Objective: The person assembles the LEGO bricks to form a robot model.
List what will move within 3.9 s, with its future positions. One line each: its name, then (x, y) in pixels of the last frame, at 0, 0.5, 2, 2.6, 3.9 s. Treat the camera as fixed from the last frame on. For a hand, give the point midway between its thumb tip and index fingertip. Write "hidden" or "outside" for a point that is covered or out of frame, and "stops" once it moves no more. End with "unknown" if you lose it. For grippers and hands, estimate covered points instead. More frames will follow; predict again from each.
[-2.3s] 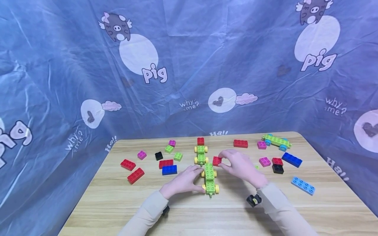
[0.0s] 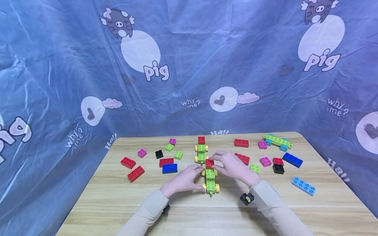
left hand: (209, 180) (209, 180) (214, 174) stops

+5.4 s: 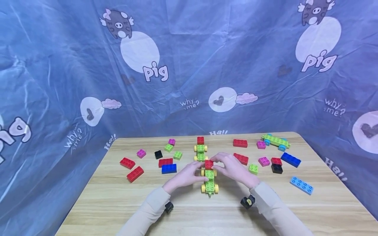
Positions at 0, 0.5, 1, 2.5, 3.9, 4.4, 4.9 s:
small red square brick: (209, 165) (209, 165) (209, 165) (217, 163) (221, 160) (221, 158) (221, 156)
green car base with yellow wheels: (210, 180) (210, 180) (210, 181) (219, 179) (223, 176) (223, 174) (223, 171)
left hand: (212, 173) (211, 174) (208, 178) (219, 181) (221, 178) (221, 177) (222, 175)
right hand: (215, 165) (215, 165) (215, 165) (224, 164) (228, 162) (232, 161) (242, 162)

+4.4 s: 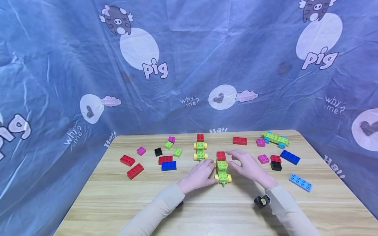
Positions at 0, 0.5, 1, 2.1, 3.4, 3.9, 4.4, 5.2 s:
small red square brick: (221, 156) (221, 154) (221, 152) (223, 148) (223, 141) stops
green car base with yellow wheels: (222, 171) (223, 169) (223, 166) (224, 162) (225, 155) stops
left hand: (221, 174) (221, 172) (222, 170) (223, 167) (223, 160) (222, 158) (222, 161) (221, 175)
right hand: (231, 159) (241, 159) (247, 160) (244, 162) (245, 162) (245, 163) (246, 163) (246, 166)

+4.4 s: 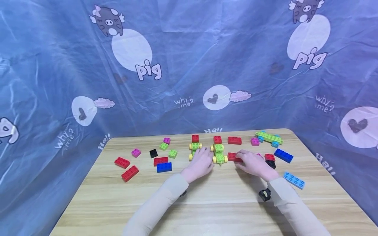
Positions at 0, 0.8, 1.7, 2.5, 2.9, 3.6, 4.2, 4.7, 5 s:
long red brick: (235, 157) (235, 159) (232, 169) (226, 175) (226, 174) (226, 174) (224, 175) (218, 176) (212, 178)
light blue flat plate: (294, 180) (294, 180) (294, 180) (294, 180) (294, 180) (293, 179) (286, 182) (281, 183) (272, 184)
left hand: (217, 161) (216, 175) (220, 176) (225, 177) (226, 178) (225, 176) (223, 176) (217, 178) (212, 180)
right hand: (240, 163) (241, 165) (238, 175) (241, 176) (263, 171) (297, 180) (294, 185) (291, 188) (282, 188)

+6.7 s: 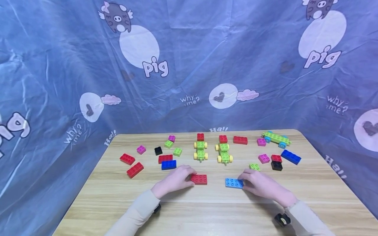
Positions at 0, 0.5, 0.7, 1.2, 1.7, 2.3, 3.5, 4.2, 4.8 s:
light blue flat plate: (235, 183) (226, 181) (223, 181) (218, 180) (215, 179) stops
left hand: (199, 181) (202, 181) (202, 181) (200, 177) (202, 176) (205, 177) (207, 178) stops
right hand: (245, 186) (236, 184) (233, 184) (228, 183) (224, 182) stops

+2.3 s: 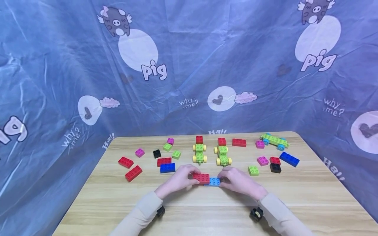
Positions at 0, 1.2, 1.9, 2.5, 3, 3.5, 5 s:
right hand: (223, 184) (222, 184) (222, 185) (221, 184) (222, 185) (221, 185) (224, 174)

